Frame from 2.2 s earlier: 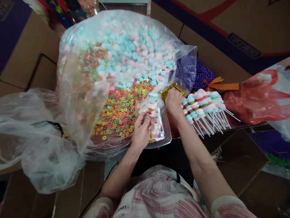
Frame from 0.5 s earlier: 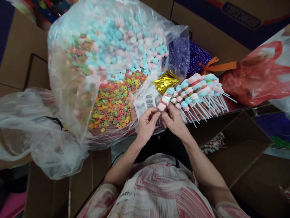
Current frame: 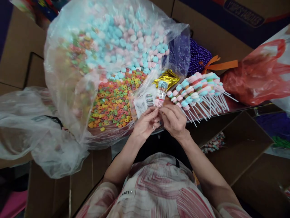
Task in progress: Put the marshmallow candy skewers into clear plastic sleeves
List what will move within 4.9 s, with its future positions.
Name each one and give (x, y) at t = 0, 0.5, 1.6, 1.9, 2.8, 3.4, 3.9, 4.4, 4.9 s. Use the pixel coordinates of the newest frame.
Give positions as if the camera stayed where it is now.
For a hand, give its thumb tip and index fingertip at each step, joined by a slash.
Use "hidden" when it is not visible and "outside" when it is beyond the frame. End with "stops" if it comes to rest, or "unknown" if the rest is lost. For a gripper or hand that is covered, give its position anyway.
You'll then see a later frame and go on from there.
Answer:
wrapped marshmallow skewer: (160, 96) (160, 104) hidden hidden hidden hidden hidden hidden hidden
clear printed plastic sleeve: hidden hidden (144, 103) (149, 107) (164, 112) (164, 110) (162, 104) (151, 101) (151, 103)
pastel marshmallow skewer: hidden hidden hidden hidden hidden hidden (200, 94) (184, 104) (176, 111)
right hand: (161, 112)/(156, 112) (165, 111)/(163, 114) (174, 126)/(172, 122) (151, 118)/(154, 114) (174, 110)/(172, 120) (176, 109)/(177, 121) (203, 97)/(204, 97) (195, 116)/(193, 117) (192, 122)/(187, 122)

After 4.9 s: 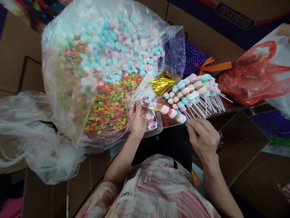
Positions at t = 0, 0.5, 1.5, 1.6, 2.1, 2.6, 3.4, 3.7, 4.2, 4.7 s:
clear printed plastic sleeve: (147, 105) (149, 106) (148, 107) (148, 109) (154, 110) (152, 110) (150, 109) stops
pastel marshmallow skewer: (172, 113) (175, 112) (171, 117) (171, 119) (170, 117) (167, 116) (165, 115) (163, 116) (161, 115) (159, 115)
left hand: (139, 98)/(140, 102) (141, 98)/(141, 105) (141, 100)/(141, 104) (143, 100)/(142, 103) (148, 103)/(147, 103) (145, 103)/(144, 105) (156, 108)/(152, 108) (155, 106)/(152, 106) stops
right hand: (187, 123)/(183, 124) (188, 123)/(184, 124) (185, 128)/(181, 128) (184, 127)/(181, 128) (180, 125)/(177, 126) (177, 126)/(172, 126) (176, 124)/(171, 124) (172, 126)/(167, 126) (171, 124)/(168, 128) (167, 125)/(166, 130)

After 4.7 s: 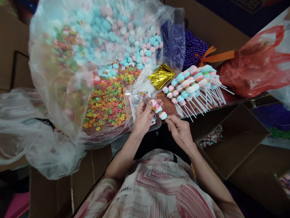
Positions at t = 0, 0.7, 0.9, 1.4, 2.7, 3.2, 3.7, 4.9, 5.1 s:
left hand: (154, 98)/(153, 101) (149, 96)/(153, 102) (151, 98)/(153, 102) (150, 97)/(155, 101) (148, 97)/(152, 98) (145, 94)/(150, 98) (150, 96)/(153, 102) (150, 99)/(155, 103) (154, 101)/(157, 105)
right hand: (167, 120)/(166, 125) (168, 119)/(164, 121) (167, 119)/(164, 122) (162, 119)/(161, 124) (163, 118)/(159, 119) (165, 117)/(163, 121) (165, 116)/(161, 119) (164, 119)/(162, 123) (163, 118)/(160, 122)

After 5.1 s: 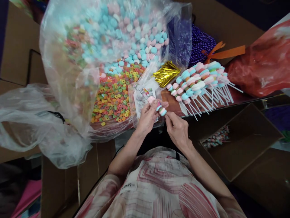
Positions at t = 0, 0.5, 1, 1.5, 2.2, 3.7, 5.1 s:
pastel marshmallow skewer: (158, 106) (155, 102) (155, 101) (155, 103) (152, 103) stops
left hand: (158, 98)/(161, 102) (162, 105)/(164, 105) (155, 95)/(157, 98) (152, 95)/(155, 97) (149, 94)/(150, 95) (157, 98)/(156, 101) (155, 97)/(156, 100)
right hand: (167, 115)/(164, 120) (165, 112)/(162, 115) (163, 113)/(161, 118) (160, 111)/(162, 118) (162, 113)/(156, 108) (159, 109)/(161, 112) (162, 111)/(159, 113)

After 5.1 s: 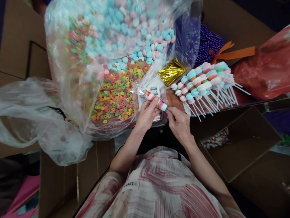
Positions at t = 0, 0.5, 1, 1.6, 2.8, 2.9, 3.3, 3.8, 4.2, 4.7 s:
clear printed plastic sleeve: (152, 98) (153, 95) (150, 91) (152, 95) (152, 95) (152, 95) (154, 91) (152, 92) (150, 96) (155, 92)
pastel marshmallow skewer: (156, 101) (156, 98) (153, 95) (155, 98) (156, 98) (155, 98) (156, 95) (155, 95) (153, 98) (157, 94)
left hand: (161, 96)/(160, 100) (162, 96)/(164, 99) (159, 93)/(162, 97) (155, 94)/(156, 95) (159, 100)/(157, 99) (158, 100)/(153, 100) (157, 103)/(158, 102) (154, 103)/(157, 104) (156, 111)/(158, 112) (157, 105)/(158, 106)
right hand: (166, 111)/(163, 113) (164, 110)/(163, 117) (160, 106)/(159, 112) (164, 108)/(164, 115) (161, 106)/(161, 107) (162, 106)/(161, 107) (164, 107)/(161, 108) (164, 108)/(161, 110) (165, 109)/(161, 113) (165, 107)/(162, 109)

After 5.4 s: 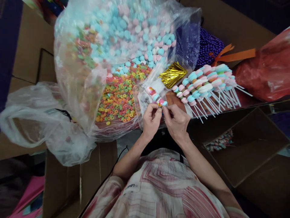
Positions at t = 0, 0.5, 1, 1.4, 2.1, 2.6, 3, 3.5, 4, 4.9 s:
clear printed plastic sleeve: (154, 94) (149, 96) (150, 96) (151, 95) (149, 94) (150, 91) (152, 89) (152, 89) (148, 92) (148, 86)
pastel marshmallow skewer: (156, 97) (152, 99) (153, 99) (153, 99) (149, 94) (150, 91) (152, 89) (152, 89) (148, 92) (148, 85)
left hand: (162, 108)/(160, 112) (149, 92)/(151, 95) (150, 94)/(152, 94) (154, 97)/(154, 99) (156, 95)/(157, 98) (154, 98)/(154, 99) (152, 98)/(151, 97) (152, 98)/(151, 99) (146, 85)/(150, 91) (153, 93)/(152, 96)
right hand: (165, 106)/(166, 114) (162, 112)/(157, 111) (163, 113)/(158, 113) (162, 112)/(157, 112) (162, 116)/(160, 121) (162, 112)/(159, 119) (161, 113)/(159, 119) (160, 114)/(158, 119) (160, 113)/(159, 120) (158, 108)/(156, 115)

